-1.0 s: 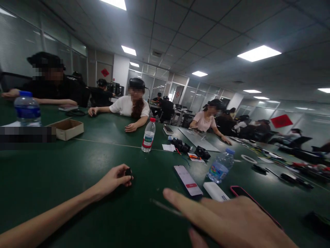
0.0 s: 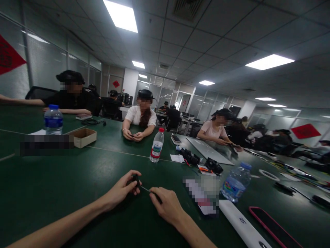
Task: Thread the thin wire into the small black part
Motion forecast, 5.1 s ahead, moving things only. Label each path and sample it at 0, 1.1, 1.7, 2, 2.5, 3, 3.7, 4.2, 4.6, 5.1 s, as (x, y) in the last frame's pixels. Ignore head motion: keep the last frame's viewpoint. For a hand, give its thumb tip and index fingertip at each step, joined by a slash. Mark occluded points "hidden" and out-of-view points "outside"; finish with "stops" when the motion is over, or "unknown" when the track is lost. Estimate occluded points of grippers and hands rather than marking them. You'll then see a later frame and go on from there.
left hand: (139, 179)/(141, 174) (139, 183)/(141, 181) (140, 181)/(141, 180) (142, 181)/(141, 180) (140, 182)/(140, 179) (140, 181)/(142, 185) (138, 177)/(140, 178) (137, 177)/(140, 180) (139, 180)/(141, 183) (141, 184)/(142, 186)

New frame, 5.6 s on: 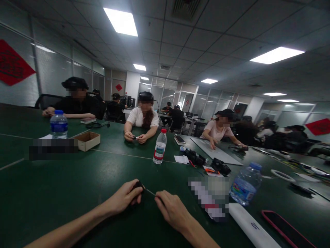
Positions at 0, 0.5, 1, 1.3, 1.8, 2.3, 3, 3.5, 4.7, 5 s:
left hand: (145, 190)/(145, 195) (142, 192)/(144, 194) (141, 192)/(142, 187) (142, 183)/(145, 184) (141, 180)/(143, 186) (143, 184)/(143, 187) (144, 186)/(143, 191) (146, 188)/(142, 194) (143, 182)/(144, 188) (143, 184)/(144, 189)

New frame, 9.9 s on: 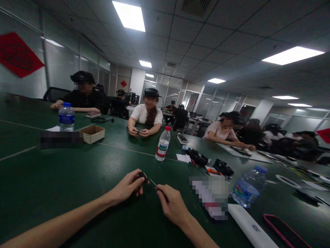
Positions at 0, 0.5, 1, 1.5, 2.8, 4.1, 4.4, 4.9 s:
thin metal tool with black handle: (158, 187) (156, 189) (157, 189) (158, 191) (157, 194) (156, 195) (156, 196) (156, 193)
left hand: (146, 178)/(147, 180) (145, 177)/(146, 178) (146, 178)/(147, 178) (145, 178)/(147, 178) (145, 185)/(147, 185) stops
right hand: (159, 193)/(155, 189) (158, 194)/(153, 191) (159, 194)/(155, 192) (159, 194)/(155, 191) (158, 198)/(155, 198) (157, 199)/(155, 196) stops

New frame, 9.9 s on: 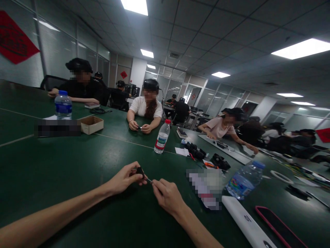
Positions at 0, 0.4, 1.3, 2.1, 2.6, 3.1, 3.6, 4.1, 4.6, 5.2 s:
left hand: (144, 175)/(143, 174) (144, 175)/(143, 175) (137, 170)/(143, 166) (142, 168)/(144, 172) (143, 167)/(143, 173) (144, 171)/(143, 175) (145, 177)/(147, 178) (143, 177)/(146, 173) (143, 173)/(147, 167) (143, 172)/(146, 172)

